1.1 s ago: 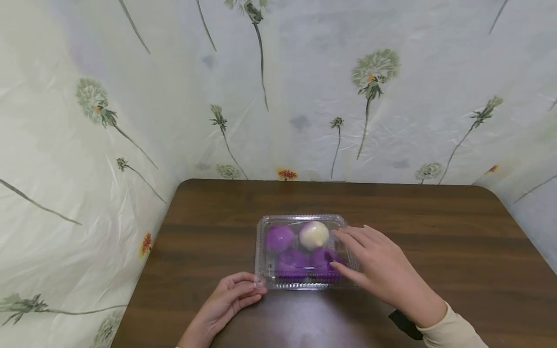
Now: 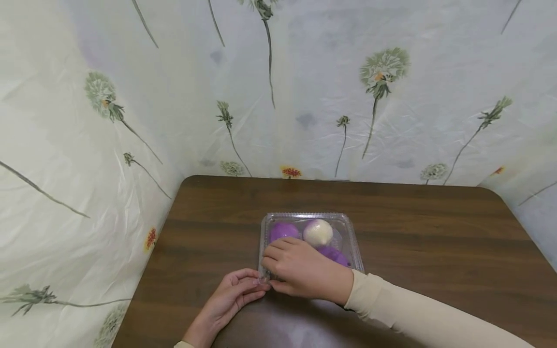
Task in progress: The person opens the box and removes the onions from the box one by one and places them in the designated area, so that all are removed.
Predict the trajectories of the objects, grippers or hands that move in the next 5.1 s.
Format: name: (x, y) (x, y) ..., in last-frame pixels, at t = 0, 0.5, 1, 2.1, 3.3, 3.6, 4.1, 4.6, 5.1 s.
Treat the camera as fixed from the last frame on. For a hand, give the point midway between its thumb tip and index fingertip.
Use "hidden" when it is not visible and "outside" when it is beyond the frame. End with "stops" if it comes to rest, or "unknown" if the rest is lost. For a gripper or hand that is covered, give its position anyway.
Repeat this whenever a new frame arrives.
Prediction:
clear plastic clamshell box: (310, 251) (311, 252) (311, 252) (311, 252) (315, 252) (327, 248) (333, 243) (329, 238) (329, 241)
left hand: (271, 274) (271, 273) (273, 271) (272, 269) (268, 271) (271, 276) (291, 270) (294, 272) (284, 278)
right hand: (280, 270) (272, 274) (274, 279) (272, 278) (267, 278) (273, 267) (276, 239) (290, 213) (329, 180)

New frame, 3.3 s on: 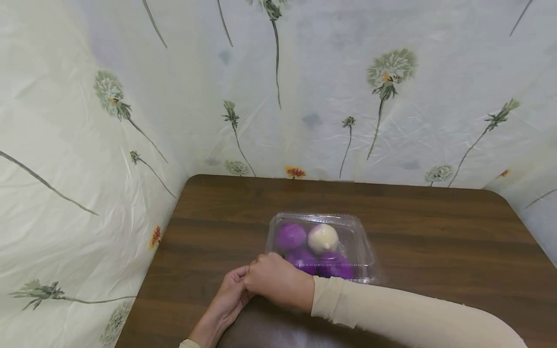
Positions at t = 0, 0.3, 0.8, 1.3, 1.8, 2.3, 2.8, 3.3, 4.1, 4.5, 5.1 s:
clear plastic clamshell box: (319, 252) (332, 248) (337, 244) (334, 239) (334, 241) (334, 244) (332, 244) (320, 241) stops
left hand: (273, 271) (276, 275) (295, 270) (298, 272) (289, 278) (285, 284) (286, 285) (283, 294) (281, 289) stops
right hand: (272, 278) (278, 267) (281, 239) (296, 213) (335, 180) (377, 171) (389, 173) (363, 190) (364, 201) stops

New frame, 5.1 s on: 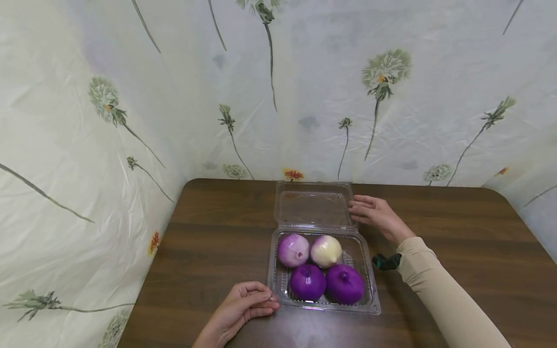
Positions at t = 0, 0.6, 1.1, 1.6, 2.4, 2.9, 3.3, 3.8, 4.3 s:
dark purple onion: (345, 284) (345, 284) (345, 284) (345, 284) (345, 282) (346, 282) (350, 278) (352, 273) (354, 270)
right hand: (361, 200) (367, 201) (358, 231) (351, 270) (348, 279) (348, 277) (352, 272) (356, 269) (360, 266)

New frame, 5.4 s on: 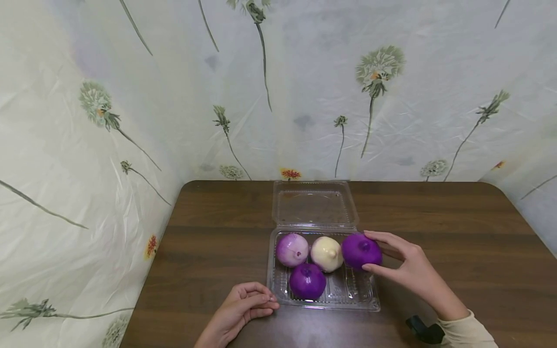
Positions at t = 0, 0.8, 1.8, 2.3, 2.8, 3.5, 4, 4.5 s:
dark purple onion: (361, 252) (380, 242) (398, 244) stops
right hand: (371, 249) (391, 238) (405, 239) stops

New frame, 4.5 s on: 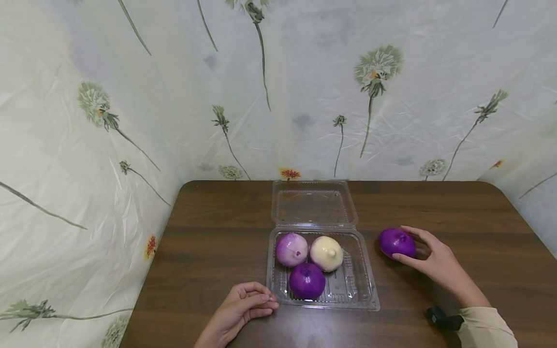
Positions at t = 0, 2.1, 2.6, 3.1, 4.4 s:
right hand: (404, 238) (374, 236) (355, 246) (340, 256) (315, 275)

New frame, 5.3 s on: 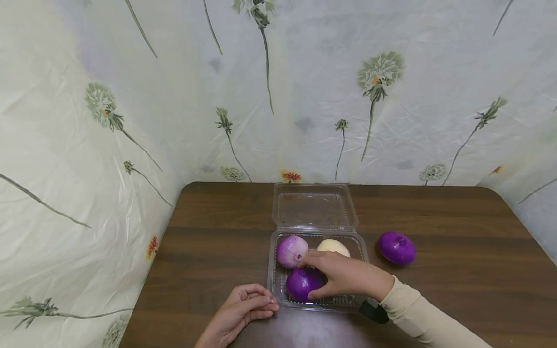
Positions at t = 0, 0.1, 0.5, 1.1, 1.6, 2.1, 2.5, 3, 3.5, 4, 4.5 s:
dark purple onion: (305, 283) (305, 283) (304, 282) (306, 282) (308, 280) (312, 274) (318, 265) (326, 255) (340, 248) (369, 233) (389, 227)
right hand: (312, 279) (312, 279) (311, 278) (314, 277) (318, 274) (323, 268) (330, 260) (340, 251) (353, 245) (384, 231) (404, 226)

